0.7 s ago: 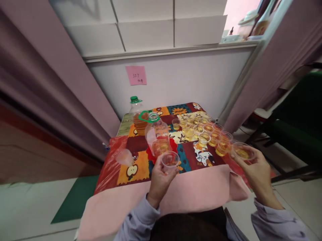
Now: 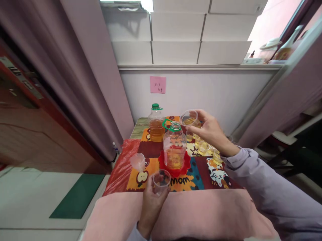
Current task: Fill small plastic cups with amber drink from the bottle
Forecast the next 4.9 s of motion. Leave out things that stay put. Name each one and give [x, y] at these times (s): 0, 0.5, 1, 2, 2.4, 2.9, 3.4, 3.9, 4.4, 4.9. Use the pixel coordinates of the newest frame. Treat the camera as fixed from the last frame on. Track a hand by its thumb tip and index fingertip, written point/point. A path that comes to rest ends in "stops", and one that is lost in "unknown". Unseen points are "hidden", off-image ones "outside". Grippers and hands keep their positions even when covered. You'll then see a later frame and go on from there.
clear plastic cup (stack of empty cups): [161, 182] [157, 182] [156, 180] [170, 172] [184, 181] [174, 181] [175, 186] [171, 184] [163, 184] [162, 183]
small clear plastic cup: [190, 121] [182, 118] [180, 116] [189, 143] [196, 175] hidden hidden hidden hidden hidden
small clear plastic cup: [254, 169] [254, 169] [254, 169] [254, 169] [254, 169] [257, 170] [241, 151] [218, 123] [186, 116] [183, 116]
left hand: [169, 184]/[161, 174] [163, 185]/[156, 174] [162, 183]/[154, 173] [178, 176]/[169, 164] [194, 185]/[185, 172] [184, 185]/[172, 174] [183, 192]/[175, 178] [179, 190]/[171, 175] [170, 188]/[163, 174] [168, 188]/[162, 174]
right hand: [185, 127]/[188, 115] [186, 122]/[180, 110] [187, 121]/[177, 109] [185, 149]/[194, 127] [183, 200]/[187, 166] [255, 171]/[266, 164] unknown

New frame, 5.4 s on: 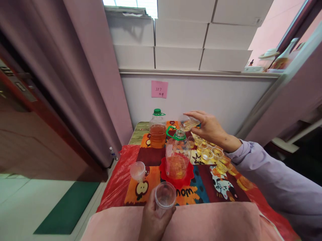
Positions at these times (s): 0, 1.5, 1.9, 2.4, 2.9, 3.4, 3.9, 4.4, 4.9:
clear plastic cup (stack of empty cups): [165, 198] [190, 197] [199, 204] [173, 190] [161, 197] stops
small clear plastic cup: [189, 124] [203, 185] [200, 200] hidden hidden hidden hidden hidden hidden
small clear plastic cup: [247, 178] [247, 178] [247, 178] [248, 178] [258, 175] [199, 125] [189, 125] stops
left hand: [172, 204]/[164, 186] [204, 202]/[191, 185] [209, 209]/[201, 191] [185, 194]/[172, 182] [169, 198]/[158, 188] stops
right hand: [194, 127]/[182, 115] [199, 199]/[199, 173] [205, 236]/[203, 187] [244, 178]/[257, 175] [249, 173]/[255, 168] [195, 130]/[196, 117] [189, 131]/[185, 116] [192, 129]/[184, 116] [193, 128]/[182, 114]

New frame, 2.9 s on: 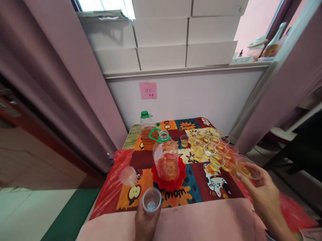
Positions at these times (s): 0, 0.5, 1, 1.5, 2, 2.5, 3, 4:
clear plastic cup (stack of empty cups): [151, 202] [150, 202] [150, 202] [151, 201] [150, 201] [152, 202] [154, 202] [159, 200]
small clear plastic cup: [247, 171] [177, 126] [169, 127] [168, 126] [168, 125] [167, 126] [166, 130] hidden
left hand: [158, 202]/[149, 193] [155, 203]/[149, 194] [155, 204]/[150, 194] [156, 204]/[150, 194] [156, 204]/[150, 195] [157, 205]/[150, 194] [159, 203]/[153, 194] [168, 202]/[158, 192]
right hand: [236, 171]/[244, 165] [175, 132]/[178, 118] [172, 132]/[167, 118] [175, 130]/[165, 118] [176, 129]/[163, 117] [175, 128]/[160, 118] [172, 131]/[162, 119] [243, 164]/[259, 155]

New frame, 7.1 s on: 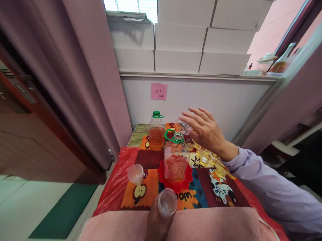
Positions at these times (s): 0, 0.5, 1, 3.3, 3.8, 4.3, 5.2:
clear plastic cup (stack of empty cups): [167, 204] [177, 201] [168, 198] hidden hidden [169, 197] [168, 195]
small clear plastic cup: [187, 127] [188, 194] hidden hidden hidden hidden hidden
small clear plastic cup: [236, 168] [236, 168] [236, 168] [188, 126] [187, 127] [190, 128] hidden
left hand: [172, 207]/[164, 195] [187, 205]/[178, 192] [177, 202]/[166, 192] unknown
right hand: [191, 128]/[181, 119] [185, 206]/[185, 178] [239, 168]/[251, 162] [191, 131]/[181, 118] [191, 130]/[179, 118] [192, 132]/[187, 118] [221, 167]/[234, 161]

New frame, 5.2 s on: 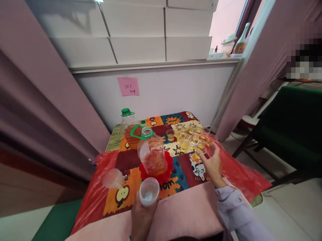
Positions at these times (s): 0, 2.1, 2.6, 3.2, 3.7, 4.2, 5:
clear plastic cup (stack of empty cups): [149, 193] hidden [147, 199] [148, 187] [155, 187] [140, 197] [141, 201]
small clear plastic cup: [200, 150] [155, 122] [152, 123] [159, 157] hidden hidden hidden
small clear plastic cup: hidden hidden hidden [209, 142] [209, 142] [211, 140] [195, 122]
right hand: [195, 153]/[207, 144] [158, 126]/[146, 115] [157, 124]/[141, 116] [155, 162]/[161, 137] [167, 187]/[166, 161] [208, 142]/[215, 136] [189, 126]/[193, 116]

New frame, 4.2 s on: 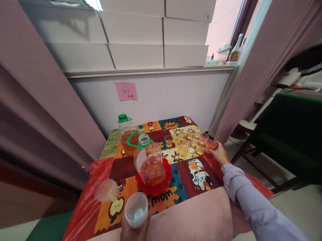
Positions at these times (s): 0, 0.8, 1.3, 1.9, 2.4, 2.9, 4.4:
clear plastic cup (stack of empty cups): [136, 211] [137, 215] [137, 215] [136, 216] [137, 215] [137, 214] [68, 208]
small clear plastic cup: [211, 146] [194, 130] [151, 128] [147, 130] [146, 129] [146, 131] hidden
right hand: [207, 148]/[214, 142] [189, 134]/[192, 123] [149, 135]/[150, 121] [156, 135]/[144, 122] [155, 132]/[141, 121] [155, 131]/[139, 123] [203, 158]/[207, 155]

